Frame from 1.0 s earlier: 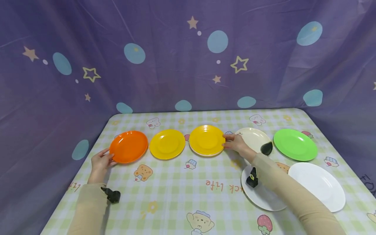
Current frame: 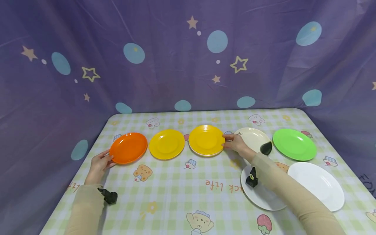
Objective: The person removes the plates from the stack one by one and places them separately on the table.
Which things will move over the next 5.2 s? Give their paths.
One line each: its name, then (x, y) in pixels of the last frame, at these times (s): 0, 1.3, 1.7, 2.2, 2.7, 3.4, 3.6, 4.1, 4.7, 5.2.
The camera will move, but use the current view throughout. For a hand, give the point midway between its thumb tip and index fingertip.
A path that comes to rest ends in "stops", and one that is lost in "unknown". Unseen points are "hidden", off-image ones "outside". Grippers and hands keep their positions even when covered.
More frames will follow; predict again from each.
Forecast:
left hand: (107, 153) (136, 138) (150, 137) (165, 137) (178, 137) (186, 138) stops

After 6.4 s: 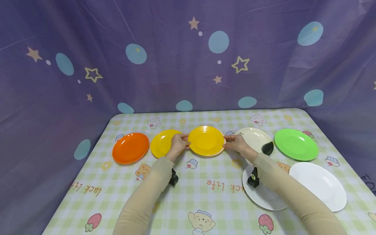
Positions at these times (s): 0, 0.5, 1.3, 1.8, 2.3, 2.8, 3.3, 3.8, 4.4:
yellow plate: (206, 140) (205, 141) (204, 143) (201, 142) (194, 143) (186, 146) (176, 150) (167, 154) (156, 161)
left hand: (186, 139) (186, 139) (182, 140) (179, 141) (172, 142) (164, 144) (154, 146) (145, 150) (134, 156)

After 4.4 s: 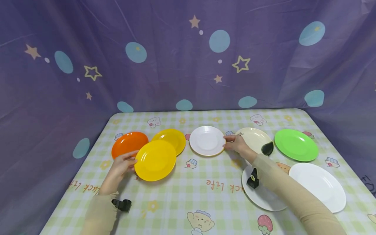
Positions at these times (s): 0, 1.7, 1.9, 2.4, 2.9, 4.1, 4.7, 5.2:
yellow plate: (155, 161) (123, 179) (120, 182) (118, 185) hidden (118, 185) stops
left hand: (134, 155) (101, 175) (99, 177) (98, 180) unknown

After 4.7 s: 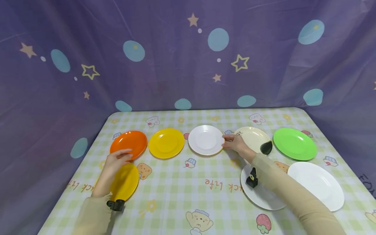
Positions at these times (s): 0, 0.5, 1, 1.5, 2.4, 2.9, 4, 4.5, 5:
left hand: (128, 152) (148, 150) (169, 144) (177, 142) (184, 140) stops

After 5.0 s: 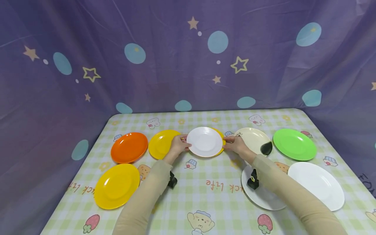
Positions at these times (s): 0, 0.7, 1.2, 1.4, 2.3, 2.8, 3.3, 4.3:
small white plate: (204, 142) (202, 146) (201, 149) (199, 152) (189, 163) (180, 169) (173, 175) (164, 181)
left hand: (186, 140) (182, 141) (180, 141) (179, 142) (174, 147) (166, 151) (162, 156) (155, 161)

